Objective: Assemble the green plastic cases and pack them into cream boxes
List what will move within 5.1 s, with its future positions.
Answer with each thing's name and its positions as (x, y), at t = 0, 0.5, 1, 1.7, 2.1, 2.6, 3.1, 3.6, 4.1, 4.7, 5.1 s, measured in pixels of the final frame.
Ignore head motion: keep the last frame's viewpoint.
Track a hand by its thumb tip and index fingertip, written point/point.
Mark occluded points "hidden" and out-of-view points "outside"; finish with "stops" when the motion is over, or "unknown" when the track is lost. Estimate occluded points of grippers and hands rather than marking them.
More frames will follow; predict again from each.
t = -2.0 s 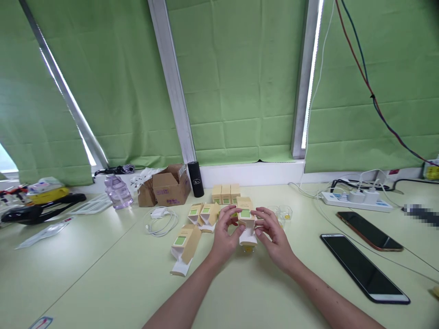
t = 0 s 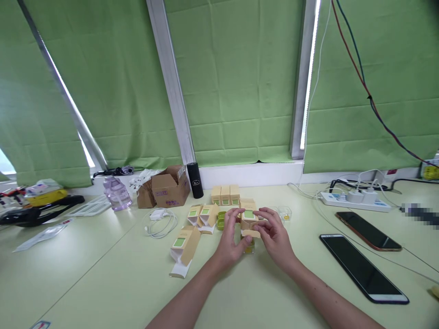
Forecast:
cream cardboard box with green label: (249, 218) (246, 216) (245, 216) (245, 214) (245, 213) (244, 214) (244, 212) (244, 207) (232, 212) (233, 219) (246, 232)
clear case with green lid: (249, 246) (249, 246) (249, 246) (249, 246) (249, 246) (249, 246) (249, 246) (249, 246) (249, 246) (253, 234) (264, 217)
left hand: (252, 236)/(245, 211) (247, 231)/(241, 213) (245, 229)/(241, 214) (244, 227)/(240, 214) (245, 226)/(240, 214) (244, 224)/(240, 215) (243, 224)/(240, 214) (244, 227)/(236, 209) (236, 217)/(230, 215) (234, 219)/(228, 211) (245, 233)/(242, 220)
right hand: (258, 223)/(253, 214) (257, 227)/(251, 216) (257, 230)/(251, 217) (255, 231)/(250, 218) (256, 231)/(250, 217) (255, 231)/(250, 218) (254, 232)/(249, 217) (249, 240)/(244, 221) (248, 250)/(240, 223) (258, 240)/(251, 227) (264, 222)/(264, 211)

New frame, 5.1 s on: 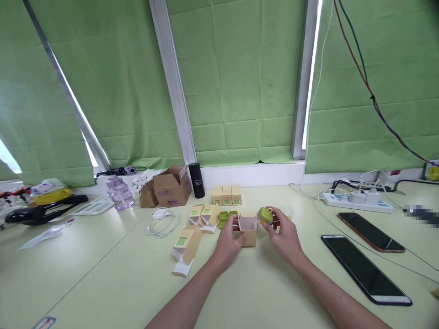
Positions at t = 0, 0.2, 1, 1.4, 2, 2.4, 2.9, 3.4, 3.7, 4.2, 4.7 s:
cream cardboard box with green label: (248, 232) (249, 234) (250, 237) (250, 242) stops
clear case with green lid: (265, 217) (267, 214) (256, 220) (255, 223) (254, 226) (252, 228) (250, 230) (249, 233) stops
left hand: (247, 233)/(243, 220) (248, 236)/(244, 221) (242, 224)/(243, 216) (241, 228)/(245, 216) (238, 233)/(244, 217) (237, 235)/(243, 216) (237, 235)/(243, 217) (237, 235)/(243, 217) (237, 235)/(243, 217) (238, 235)/(244, 218) (237, 231)/(243, 217)
right hand: (265, 222)/(266, 211) (267, 220)/(268, 208) (261, 227)/(260, 211) (259, 230)/(256, 213) (259, 233)/(256, 218) (258, 235)/(253, 222) (255, 235)/(248, 221) (253, 238)/(248, 231) (253, 233)/(249, 234) (252, 230)/(249, 236) (251, 230)/(248, 236)

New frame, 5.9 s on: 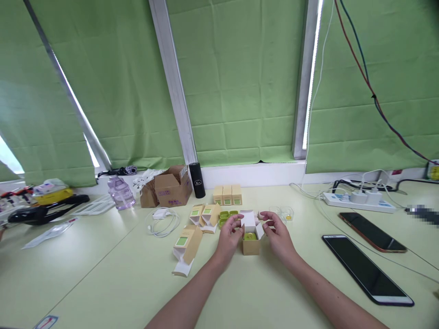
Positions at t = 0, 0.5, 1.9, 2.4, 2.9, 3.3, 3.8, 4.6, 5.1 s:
left hand: (246, 229)/(244, 218) (248, 231)/(244, 219) (248, 231)/(240, 216) (248, 231)/(245, 224) (249, 231)/(246, 229) (245, 230)/(246, 225) (245, 224)/(247, 222) (248, 229)/(249, 224) (248, 233)/(250, 224)
right hand: (264, 224)/(260, 215) (263, 226)/(260, 216) (253, 230)/(254, 221) (253, 230)/(254, 221) (258, 227)/(255, 220) (257, 230)/(255, 225) (258, 235)/(256, 233) (257, 234)/(256, 236) (256, 232)/(254, 225)

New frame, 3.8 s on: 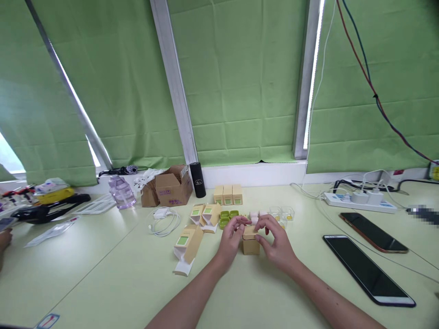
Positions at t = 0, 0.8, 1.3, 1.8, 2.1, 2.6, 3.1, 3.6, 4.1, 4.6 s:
left hand: (246, 224)/(248, 222) (249, 229)/(250, 224) (249, 232)/(251, 224) (249, 235)/(251, 224) (248, 234)/(250, 223) (242, 227)/(244, 221) (237, 225)/(241, 222) (234, 228)/(239, 224) (236, 230)/(240, 226) (251, 242)/(258, 224)
right hand: (258, 235)/(256, 233) (258, 234)/(256, 235) (256, 232)/(255, 225) (256, 234)/(255, 226) (260, 240)/(255, 222) (259, 238)/(256, 217) (261, 227)/(259, 219) (265, 235)/(258, 231) (267, 244)/(257, 223) (266, 242)/(258, 224)

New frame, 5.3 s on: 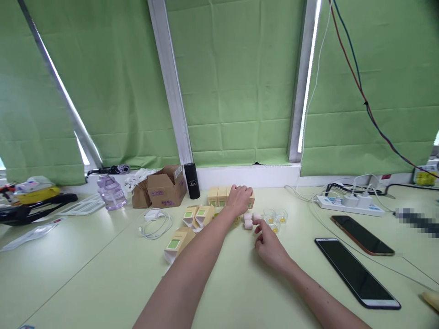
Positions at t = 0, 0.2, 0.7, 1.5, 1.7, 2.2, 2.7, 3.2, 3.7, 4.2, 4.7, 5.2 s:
cream cardboard box with green label: (250, 199) (247, 203) (243, 197) (240, 195) stops
green plastic lid: (217, 226) (217, 226) (217, 226) (217, 226) (217, 226) (217, 226) (218, 226) (219, 226) (220, 226) (221, 228) (233, 234) (244, 236)
left hand: (247, 201)/(251, 197) (244, 206)/(249, 199) (252, 220)/(253, 207) (254, 206)/(247, 193) (255, 205)/(246, 191) (257, 203)/(248, 189) (233, 224)/(238, 219) (220, 233)/(222, 233) (214, 233)/(214, 227) (216, 232)/(216, 236) (227, 241)/(229, 245) (236, 245)/(240, 241)
right hand: (260, 245)/(252, 226) (260, 244)/(252, 226) (259, 244)/(251, 227) (259, 245)/(251, 227) (259, 245)/(250, 227) (259, 245)/(250, 228) (257, 246)/(247, 234) (254, 247)/(247, 241) (254, 247)/(247, 243) (253, 247)/(246, 243) (253, 248)/(246, 234) (248, 243)/(243, 230)

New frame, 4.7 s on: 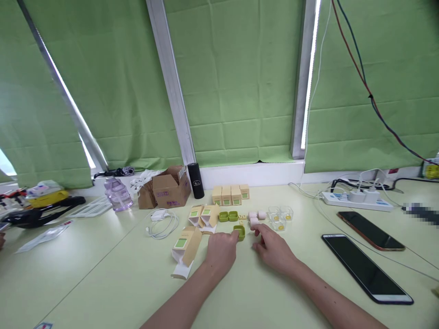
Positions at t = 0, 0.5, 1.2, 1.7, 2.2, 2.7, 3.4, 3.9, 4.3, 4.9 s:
green plastic lid: (239, 232) (250, 233) (249, 229) (248, 229) (247, 229) (248, 228) (249, 236) (232, 220) (233, 222) (236, 224)
left hand: (233, 239)/(235, 242) (242, 242)/(246, 239) (237, 237)/(244, 227) (240, 235)/(243, 225) (240, 230)/(241, 227) (240, 231)/(242, 234) (239, 241)/(252, 227) (233, 228)/(231, 213) (234, 229)/(230, 215) (237, 232)/(232, 217)
right hand: (259, 245)/(251, 232) (254, 241)/(249, 228) (253, 237)/(253, 219) (253, 239)/(253, 219) (254, 237)/(248, 220) (252, 236)/(247, 220) (249, 236)/(245, 226) (254, 240)/(245, 233) (246, 235)/(241, 233) (253, 247)/(247, 251)

